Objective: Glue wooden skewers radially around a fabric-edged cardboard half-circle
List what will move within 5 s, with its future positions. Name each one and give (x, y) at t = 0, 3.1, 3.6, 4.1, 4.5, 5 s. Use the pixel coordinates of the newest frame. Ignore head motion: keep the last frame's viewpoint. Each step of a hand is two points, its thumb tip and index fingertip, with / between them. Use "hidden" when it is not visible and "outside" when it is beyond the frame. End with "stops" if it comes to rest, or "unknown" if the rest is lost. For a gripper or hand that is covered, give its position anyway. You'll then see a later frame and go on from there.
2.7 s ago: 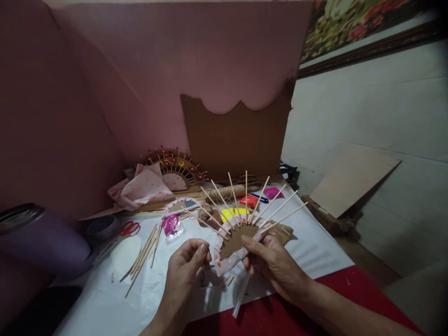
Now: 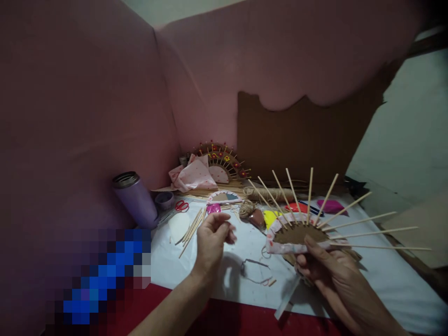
fabric-edged cardboard half-circle with skewers: (298, 235) hidden hidden (296, 240) (295, 241) (290, 241)
left hand: (234, 223)/(228, 219) (106, 303)/(111, 284) outside/(198, 329) unknown

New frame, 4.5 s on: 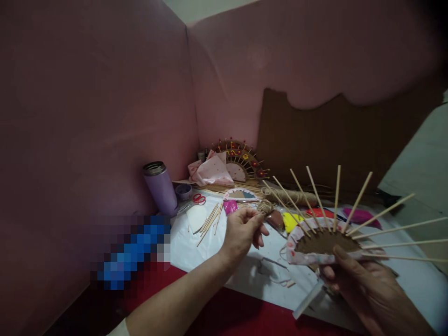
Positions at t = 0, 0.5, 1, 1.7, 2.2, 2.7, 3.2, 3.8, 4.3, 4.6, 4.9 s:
fabric-edged cardboard half-circle with skewers: (323, 243) (319, 241) (323, 241) (316, 241) (295, 220) (285, 216) (290, 223) (295, 239) stops
floral hot glue gun: hidden hidden hidden hidden (382, 302) (350, 270) (424, 297) (346, 263) (335, 258) (334, 259) (340, 259)
left hand: (266, 213)/(262, 220) (272, 224)/(264, 232) (274, 222)/(265, 234) (299, 247)/(300, 244) (292, 236)/(286, 235) (284, 231)/(276, 231) (283, 234)/(282, 237) (297, 248)/(298, 253) stops
right hand: (332, 249)/(331, 269) (333, 244)/(332, 264) (338, 242)/(333, 260) (330, 244)/(324, 268) (343, 243)/(332, 243) (362, 296)/(350, 262) (392, 301)/(396, 326) (348, 279)/(343, 299) (334, 276)/(344, 302) (333, 277)/(335, 295) (338, 273)/(339, 294)

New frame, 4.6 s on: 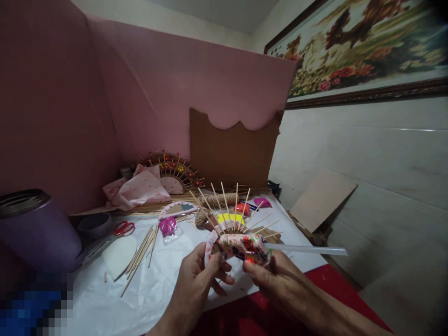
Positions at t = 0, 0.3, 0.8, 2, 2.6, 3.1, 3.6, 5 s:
right hand: (246, 262)/(250, 276) (247, 257)/(251, 274) (245, 260)/(251, 277) (247, 258)/(255, 279) (248, 256)/(258, 280) (246, 249)/(260, 274) (246, 258)/(251, 278) (249, 258)/(260, 287)

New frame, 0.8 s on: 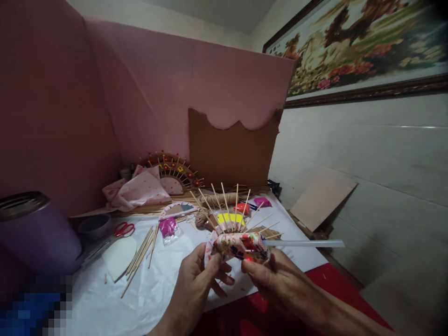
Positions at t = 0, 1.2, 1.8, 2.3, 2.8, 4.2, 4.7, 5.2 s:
right hand: (245, 261)/(251, 277) (246, 259)/(254, 279) (247, 257)/(257, 280) (245, 249)/(259, 274) (245, 258)/(251, 278) (249, 258)/(259, 287) (247, 262)/(251, 281) (247, 261)/(249, 281)

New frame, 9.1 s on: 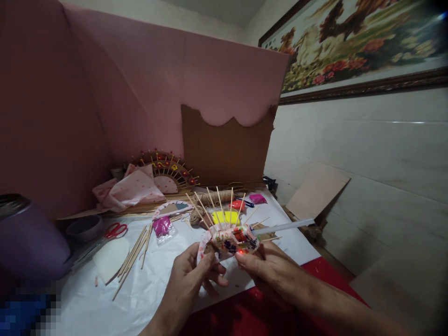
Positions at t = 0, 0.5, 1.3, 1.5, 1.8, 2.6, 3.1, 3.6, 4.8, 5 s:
fabric-edged cardboard half-circle with skewers: (214, 245) (214, 243) (197, 220) (198, 220) (208, 228) (230, 226) (234, 232) (233, 233) (227, 246) (227, 247)
floral hot glue gun: (235, 240) (245, 231) (271, 250) (261, 246) (259, 248) hidden hidden hidden (269, 252) (269, 252)
single wooden skewer: hidden hidden hidden hidden hidden hidden hidden (166, 225) (188, 239) (188, 239)
left hand: (217, 249)/(220, 254) (214, 246)/(217, 253) (193, 234)/(194, 239) (194, 234)/(194, 239) (204, 240)/(203, 247) (172, 226)/(170, 227) (147, 242)/(149, 248) (177, 223)/(173, 225) (201, 238)/(196, 242) (202, 239)/(196, 244)
right hand: (240, 253)/(237, 277) (245, 242)/(253, 270) (279, 259)/(272, 255) (273, 257)/(262, 242) (261, 257)/(255, 238) (230, 227)/(237, 237) (234, 232)/(240, 241) (232, 233)/(236, 245) (227, 248)/(228, 262) (227, 248)/(229, 263)

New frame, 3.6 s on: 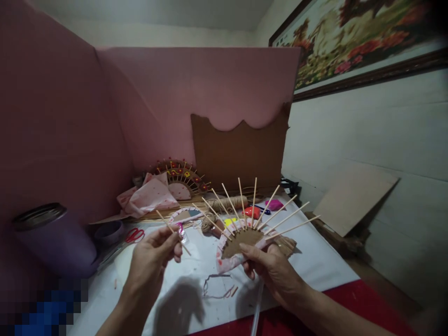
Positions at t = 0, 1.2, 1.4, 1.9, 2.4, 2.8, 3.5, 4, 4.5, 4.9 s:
fabric-edged cardboard half-circle with skewers: (242, 244) (234, 259) stops
single wooden skewer: (174, 232) (194, 248) (194, 249) (194, 248) (195, 251) (196, 252) (196, 249) stops
left hand: (183, 231)/(181, 232) (207, 248)/(202, 252) (208, 249)/(202, 254) (208, 249)/(202, 252) (207, 251)/(202, 255) (207, 251)/(202, 254) (208, 251)/(204, 253) (209, 251)/(204, 254) (204, 248)/(205, 251) (204, 248)/(203, 249)
right hand: (240, 244)/(245, 258) (235, 261)/(236, 277) (235, 260)/(237, 278) (235, 260)/(240, 280) (235, 261)/(236, 273) (235, 258)/(241, 279) (236, 258)/(236, 267) (236, 259)/(237, 269) (236, 258)/(235, 265) (235, 258)/(239, 272)

